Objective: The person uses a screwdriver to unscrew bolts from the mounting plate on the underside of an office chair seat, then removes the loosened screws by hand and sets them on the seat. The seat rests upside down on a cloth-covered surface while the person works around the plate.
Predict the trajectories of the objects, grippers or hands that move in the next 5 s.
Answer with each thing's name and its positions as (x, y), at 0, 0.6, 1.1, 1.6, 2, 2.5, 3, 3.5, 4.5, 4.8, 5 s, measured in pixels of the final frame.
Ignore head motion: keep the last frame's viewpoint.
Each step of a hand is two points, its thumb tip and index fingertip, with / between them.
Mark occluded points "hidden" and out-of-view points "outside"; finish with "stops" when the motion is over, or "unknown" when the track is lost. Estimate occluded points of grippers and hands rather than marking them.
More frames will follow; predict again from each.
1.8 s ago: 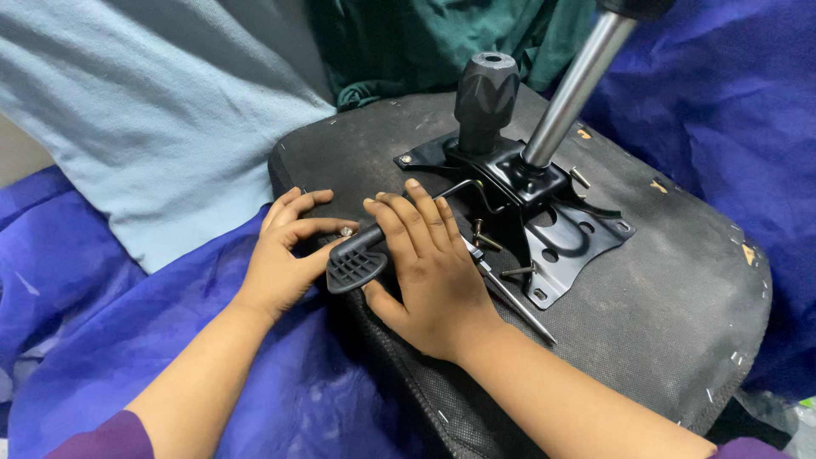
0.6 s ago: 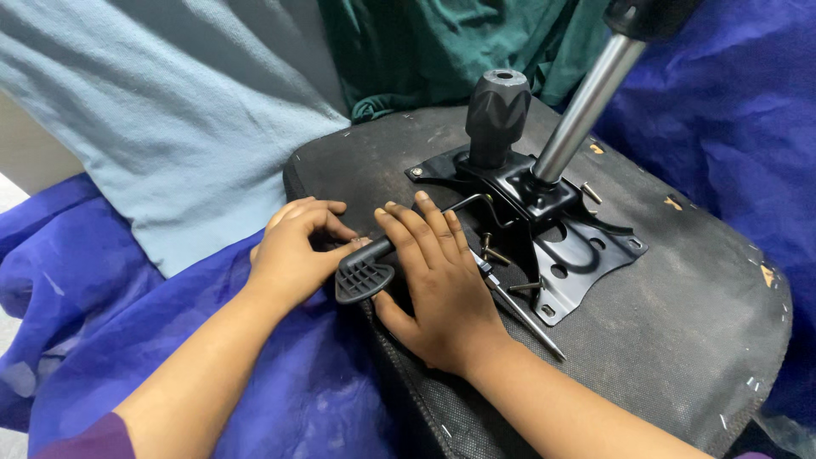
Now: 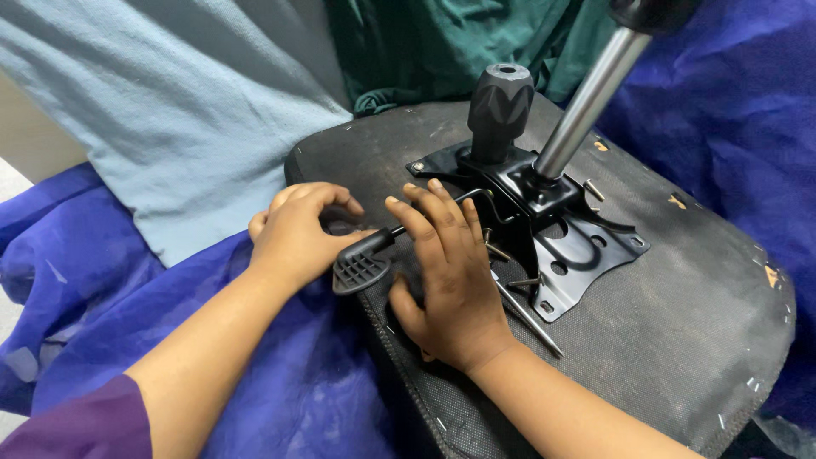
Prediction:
left hand: (362, 243)/(347, 221) (362, 241)/(349, 230) (366, 239)/(356, 232) (364, 240)/(357, 229) (364, 241)/(362, 229) (362, 240)/(358, 231) (364, 237)/(355, 227) (366, 238)/(355, 226) (360, 244)/(350, 229) (351, 247)/(362, 231) (363, 237)/(349, 229)

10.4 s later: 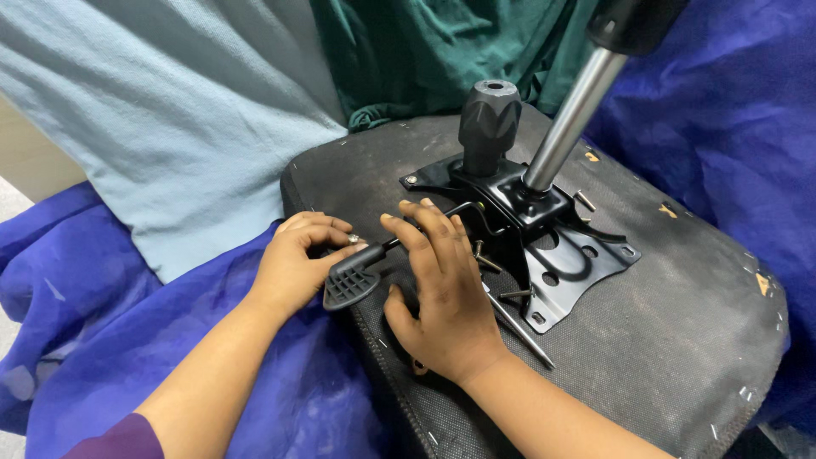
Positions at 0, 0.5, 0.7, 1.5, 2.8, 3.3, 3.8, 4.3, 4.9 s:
black-handled screwdriver: (490, 296) (490, 296) (490, 296) (490, 296) (481, 267) (494, 234) (504, 171) (512, 85) (491, 44)
silver screw: (353, 238) (345, 243) (345, 252) (342, 239) hidden hidden (454, 237) stops
left hand: (359, 253)/(349, 244) (361, 253)/(334, 251) (354, 256)/(342, 247) (347, 250)/(351, 219) (477, 239)/(499, 214) (463, 280)/(477, 249) (510, 310)/(474, 256) (486, 240)/(490, 219) (403, 210)/(401, 186)
right hand: (396, 291)/(390, 218) (393, 289)/(386, 220) (394, 290)/(387, 219) (397, 290)/(390, 219) (463, 277)/(470, 249) (497, 251)/(481, 209) (472, 171)/(450, 157) (497, 75)/(497, 45) (481, 32)/(498, 6)

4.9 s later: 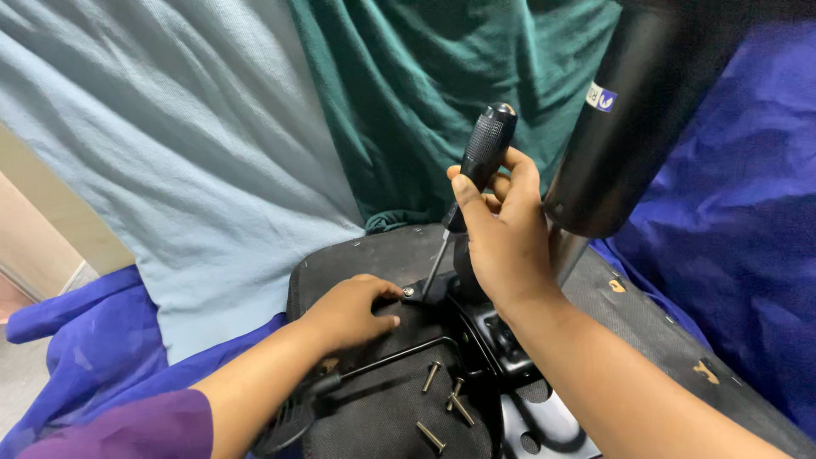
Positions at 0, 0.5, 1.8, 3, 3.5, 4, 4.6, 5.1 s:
black-handled screwdriver: (464, 199) (444, 206) (412, 222) (404, 226) (412, 226) (412, 228) (421, 226) (406, 229)
left hand: (397, 323)/(401, 295) (414, 313)/(408, 287) (408, 300)/(406, 290) stops
right hand: (460, 182)/(484, 155) (438, 200)/(466, 168) (407, 220)/(428, 182) (393, 236)/(412, 209) (398, 239)/(428, 217) (393, 237)/(412, 215) (412, 225)/(419, 213) (383, 240)/(417, 216)

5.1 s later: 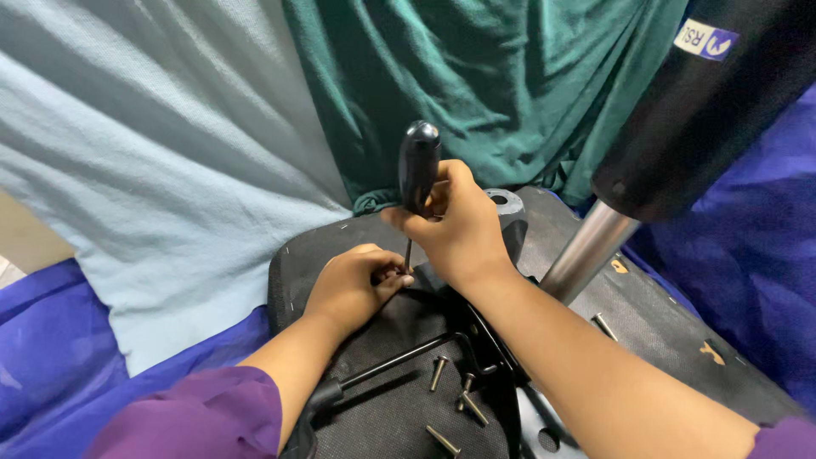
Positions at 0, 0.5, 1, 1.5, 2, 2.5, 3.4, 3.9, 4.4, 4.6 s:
black-handled screwdriver: (414, 201) (429, 196) (419, 193) (421, 194) (454, 195) (457, 307) (433, 411) (450, 431) stops
left hand: (410, 286)/(404, 273) (409, 285)/(404, 270) (407, 283)/(403, 272) (410, 284)/(403, 270) (410, 283)/(406, 271) (397, 285)/(398, 273) (406, 282)/(398, 275) (392, 288)/(399, 271) (386, 285)/(396, 273) (383, 281)/(392, 273)
right hand: (388, 215)/(425, 187) (408, 199)/(422, 185) (404, 198)/(411, 181) (405, 207)/(421, 170) (443, 199)/(528, 130) (432, 307)/(428, 248) (435, 442)/(406, 394) (414, 292)/(397, 255) (416, 303)/(413, 249) (415, 302)/(410, 252)

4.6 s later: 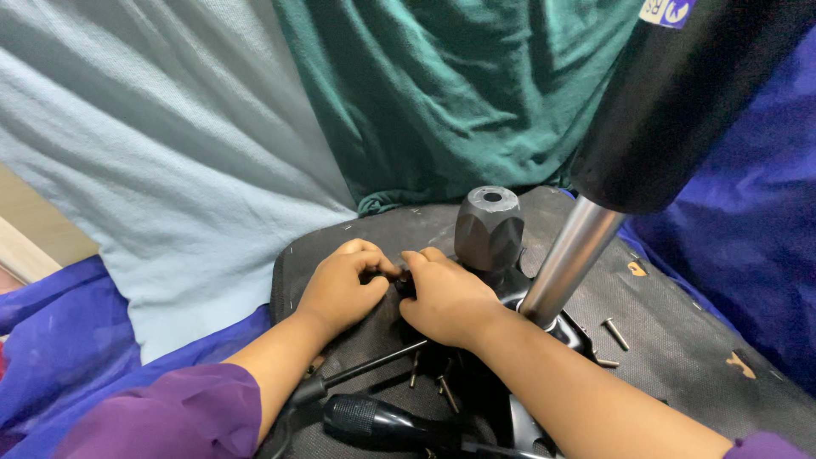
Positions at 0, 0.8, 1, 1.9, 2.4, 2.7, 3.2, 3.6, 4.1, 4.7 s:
left hand: (380, 280)/(390, 273) (379, 280)/(395, 271) (382, 284)/(384, 285) (403, 280)/(392, 272) (395, 283)/(402, 268) (403, 282)/(399, 265) (405, 281)/(408, 266) (389, 287)/(412, 264) (404, 277)/(398, 265) (400, 276)/(407, 260)
right hand: (409, 303)/(407, 252) (412, 294)/(406, 245) (410, 298)/(413, 232) (410, 276)/(405, 223) (413, 268)/(409, 223) stops

